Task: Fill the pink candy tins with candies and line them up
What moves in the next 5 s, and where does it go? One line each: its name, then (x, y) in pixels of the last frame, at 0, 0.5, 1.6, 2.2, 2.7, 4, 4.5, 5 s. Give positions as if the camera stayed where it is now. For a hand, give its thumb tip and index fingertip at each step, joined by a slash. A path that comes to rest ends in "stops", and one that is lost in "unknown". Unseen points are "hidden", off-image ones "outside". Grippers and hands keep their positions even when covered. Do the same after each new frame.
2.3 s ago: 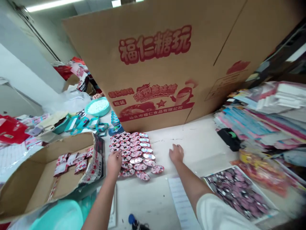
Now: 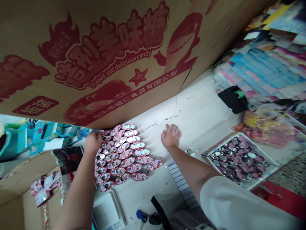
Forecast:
pink oval candy tin: (99, 135) (119, 186) (149, 211) (150, 210) (148, 218) (153, 208) (153, 205) (153, 206)
bunch of keys with black and blue fobs: (148, 217) (148, 217) hidden hidden (158, 216) (167, 206) (165, 203) (165, 203)
left hand: (101, 132)/(102, 135) (113, 196)/(113, 196) outside (155, 213)/(151, 201) (156, 213)/(154, 202) (156, 211)/(154, 200) stops
right hand: (165, 131)/(167, 124) (164, 131)/(167, 124) outside (160, 208)/(159, 204) (152, 225)/(157, 218) (160, 209)/(164, 205) (159, 211)/(162, 205) (159, 212)/(162, 204)

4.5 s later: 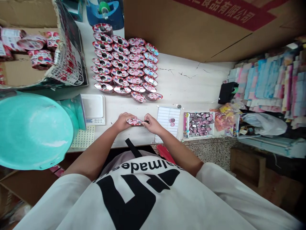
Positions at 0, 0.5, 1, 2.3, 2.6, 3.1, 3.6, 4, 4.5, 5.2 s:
bunch of keys with black and blue fobs: (146, 122) (146, 122) (148, 127) (150, 127) (149, 128) (147, 125) (148, 124) (147, 123) (145, 128) (147, 126)

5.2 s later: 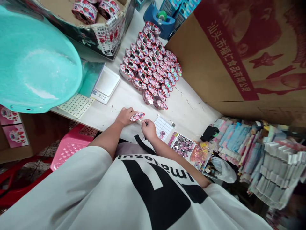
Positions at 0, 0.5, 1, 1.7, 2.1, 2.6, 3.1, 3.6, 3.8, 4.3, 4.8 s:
pink oval candy tin: (137, 117) (137, 117) (137, 116) (136, 116) (136, 117) (136, 116) (134, 117) (134, 116) (134, 117) (136, 116) (167, 180)
bunch of keys with black and blue fobs: (145, 123) (146, 123) (144, 123) (151, 121) (147, 120) (154, 121) (151, 129) stops
left hand: (136, 120)/(137, 112) (137, 120)/(137, 112) (136, 120)/(137, 112) (136, 119)/(137, 112) (137, 119)/(137, 112) (136, 119)/(136, 112) (135, 118)/(136, 112) (135, 117)/(136, 112) (135, 117)/(136, 112) (137, 118)/(137, 115) (165, 178)/(181, 163)
right hand: (142, 121)/(141, 123) (143, 121)/(142, 122) (143, 122)/(141, 124) (149, 117)/(147, 120) (142, 117)/(142, 121) (150, 119)/(150, 120) (135, 116)/(136, 110) (136, 116)/(137, 112) (136, 116)/(137, 112) (137, 116)/(138, 112) (169, 184)/(172, 171)

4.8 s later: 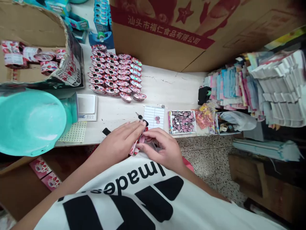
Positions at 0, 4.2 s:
left hand: (138, 144)/(146, 127) (124, 119)/(122, 117)
right hand: (139, 145)/(139, 136) (120, 121)/(124, 117)

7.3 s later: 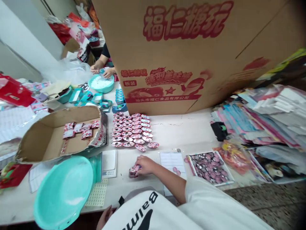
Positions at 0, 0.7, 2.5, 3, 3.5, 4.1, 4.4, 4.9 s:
pink oval candy tin: (135, 171) (126, 145) (129, 150) stops
small round pink cap: hidden hidden (139, 165) hidden hidden (177, 187) (179, 184) (165, 177)
right hand: (136, 174)/(136, 166) (126, 152)/(125, 146) (139, 170)/(136, 166) unknown

